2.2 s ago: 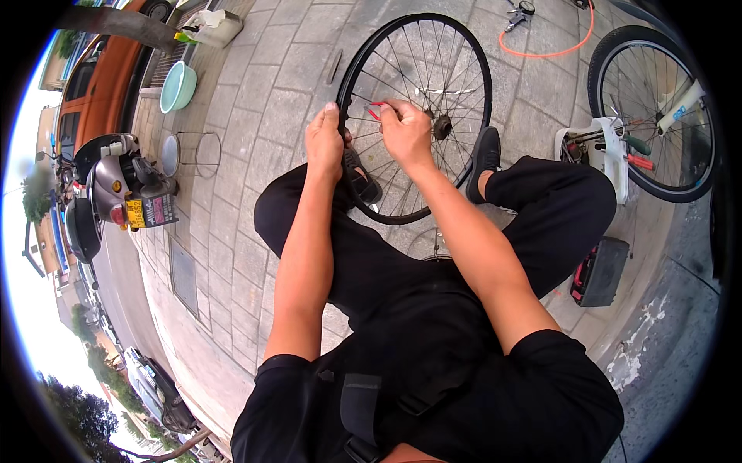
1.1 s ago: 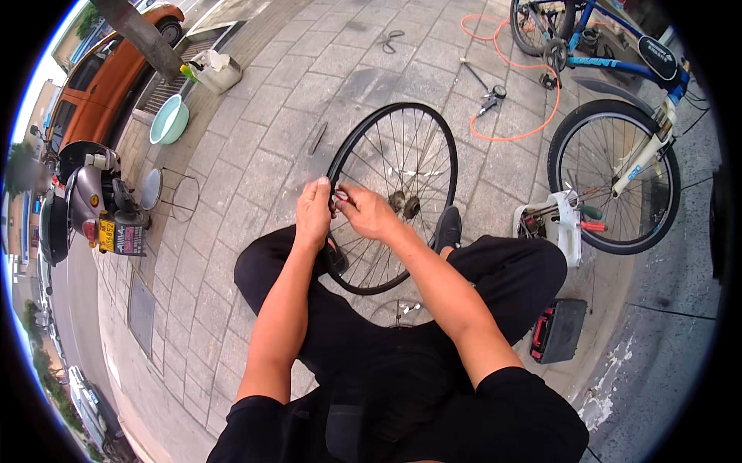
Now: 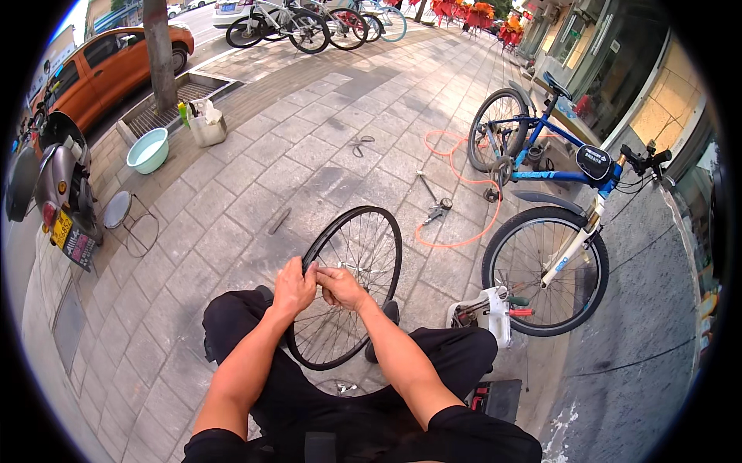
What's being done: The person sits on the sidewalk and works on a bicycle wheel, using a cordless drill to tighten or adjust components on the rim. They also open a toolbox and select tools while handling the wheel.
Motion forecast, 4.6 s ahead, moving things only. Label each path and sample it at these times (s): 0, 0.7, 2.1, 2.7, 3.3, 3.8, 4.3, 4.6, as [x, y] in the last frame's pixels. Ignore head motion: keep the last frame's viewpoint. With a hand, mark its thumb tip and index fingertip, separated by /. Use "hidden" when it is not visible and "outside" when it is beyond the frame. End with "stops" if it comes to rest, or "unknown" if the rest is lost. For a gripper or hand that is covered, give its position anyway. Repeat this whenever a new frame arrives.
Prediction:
left hand: [313, 267]/[302, 266] [312, 277]/[299, 273] [316, 283]/[302, 260] [310, 271]/[299, 266] [315, 282]/[302, 266] [309, 270]/[297, 262] [311, 284]/[297, 276] [304, 283]/[295, 278]
right hand: [316, 274]/[308, 273] [317, 278]/[309, 273] [313, 272]/[314, 281] [314, 287]/[312, 275] [316, 276]/[310, 280] [316, 283]/[310, 275] [317, 263]/[313, 277] [318, 257]/[313, 264]

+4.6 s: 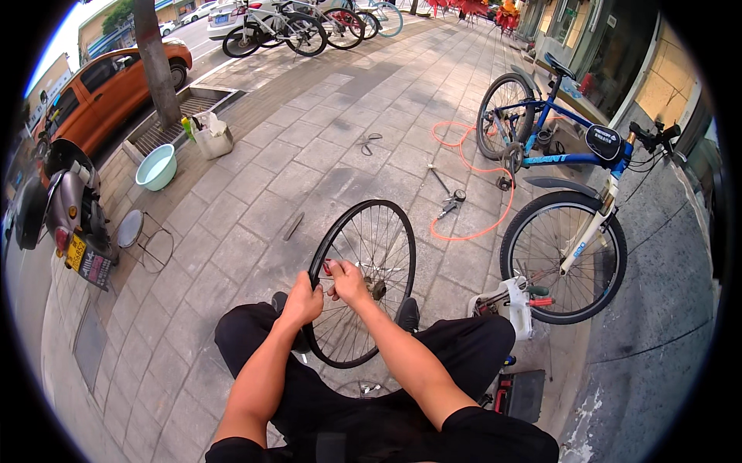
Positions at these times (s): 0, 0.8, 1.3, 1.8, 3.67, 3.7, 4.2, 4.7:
small red spoke wrench: [328, 269] [326, 277] [320, 276] [325, 282] [363, 270] [361, 268] [349, 274] [331, 287]
left hand: [320, 288]/[310, 284] [315, 287]/[312, 281] [314, 287]/[307, 282] [324, 287]/[313, 278] [351, 282]/[349, 279] [349, 279]/[348, 278] [335, 272]/[335, 282] [321, 270]/[329, 275]
right hand: [331, 261]/[327, 269] [335, 276]/[332, 275] [329, 275]/[327, 272] [326, 272]/[322, 274] [368, 272]/[358, 270] [367, 271]/[357, 269] [356, 271]/[355, 266] [339, 285]/[337, 281]

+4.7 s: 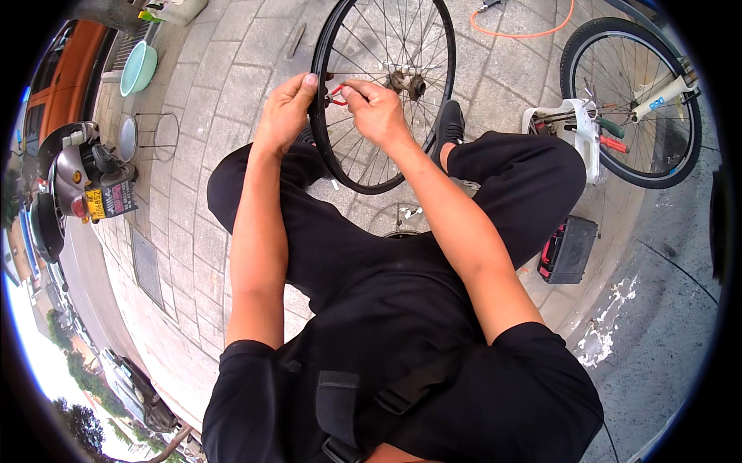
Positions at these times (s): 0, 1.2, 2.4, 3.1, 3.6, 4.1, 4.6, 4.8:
black spoked bicycle wheel without tire: [384, 88] [376, 90] [390, 77] [392, 77] [396, 77] [416, 76] [425, 64] [407, 48]
small red spoke wrench: [337, 95] hidden hidden hidden hidden [430, 41] [505, 200] [480, 211]
left hand: [315, 77]/[330, 80] [352, 75]/[356, 77] [354, 91]/[335, 86] [357, 85]/[334, 84] [376, 76]/[351, 74] [367, 62]/[357, 64] [370, 35]/[365, 35] [358, 8]/[352, 9]
right hand: [347, 91]/[345, 86] [373, 74]/[373, 85] [357, 73]/[356, 87] [359, 70]/[361, 84] [379, 73]/[375, 80] [444, 36]/[442, 34] [510, 197]/[504, 199] [482, 209]/[477, 211]

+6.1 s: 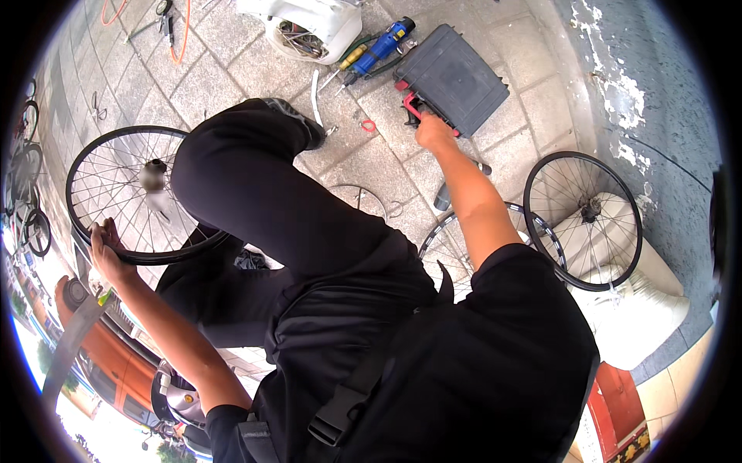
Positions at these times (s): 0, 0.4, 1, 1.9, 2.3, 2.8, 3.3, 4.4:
black toolbox with red latches: [451, 81] [415, 120] [387, 147] [464, 269] [513, 215] [212, 318] stops
left hand: [96, 228]/[100, 228] [97, 221]/[99, 226] [98, 222]/[102, 227] [92, 223]/[93, 216] [95, 234]/[96, 233] [93, 237]/[97, 234] [90, 237]/[94, 234] [91, 242]/[93, 235]
right hand: [425, 126]/[426, 118] [395, 145]/[403, 143] [435, 127]/[457, 97] [515, 104]/[535, 87] [503, 109]/[531, 102] [411, 122]/[417, 121] [423, 102]/[424, 81] [414, 80]/[426, 84]

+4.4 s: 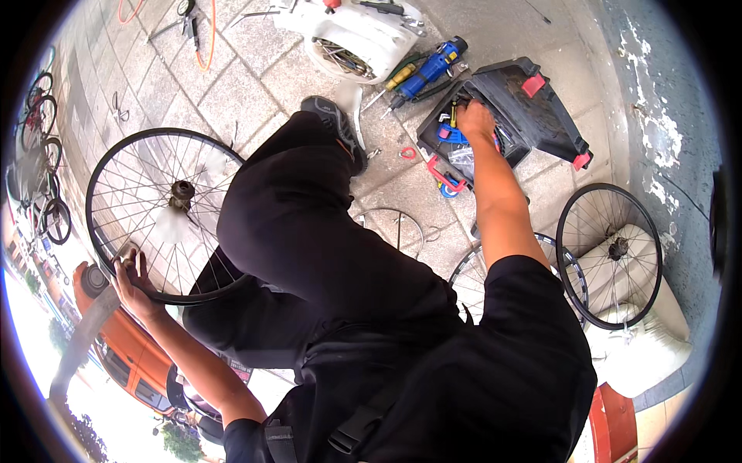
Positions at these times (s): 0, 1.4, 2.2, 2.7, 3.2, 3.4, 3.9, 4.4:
black spoked bicycle wheel without tire: [169, 214] [175, 258] [178, 255] [177, 264] [178, 257] [178, 255] [174, 254] [176, 242]
left hand: [116, 265]/[118, 255] [151, 260]/[159, 235] [145, 260]/[152, 224] [145, 262]/[154, 241] [146, 257]/[154, 228] [147, 256]/[155, 227] [146, 252]/[152, 232] [150, 237]/[154, 222]
right hand: [462, 105]/[472, 110] [164, 278]/[157, 272] [161, 274]/[154, 271] stops

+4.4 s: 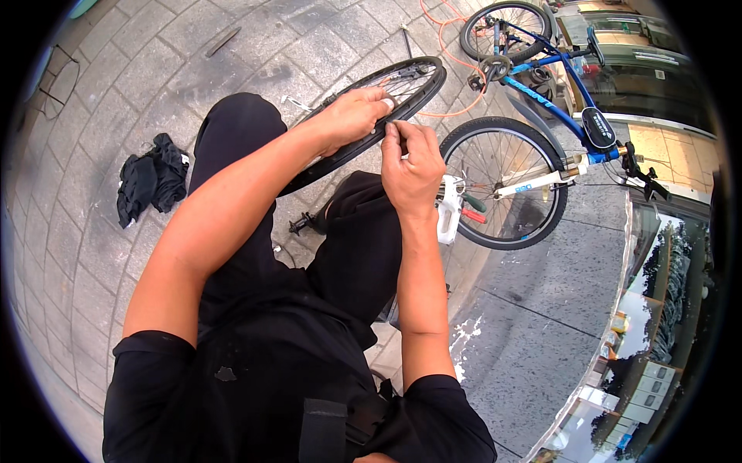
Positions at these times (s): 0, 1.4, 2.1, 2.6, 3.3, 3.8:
black spoked bicycle wheel without tire: [362, 120] [356, 110] [337, 102] [313, 82] [318, 66] [335, 104]
teal cordless drill: hidden hidden [317, 327] [317, 327] [306, 319] [341, 343]
left hand: [391, 107]/[397, 113] [376, 99]/[376, 99] [350, 65]/[349, 68] [342, 27]/[332, 32] [369, 30]/[353, 16] [370, 68]/[366, 59]
right hand: [393, 131]/[397, 125] [402, 113]/[407, 105] [356, 298]/[364, 301] [351, 305]/[356, 309] [312, 319]/[316, 330] [348, 347]/[347, 345]

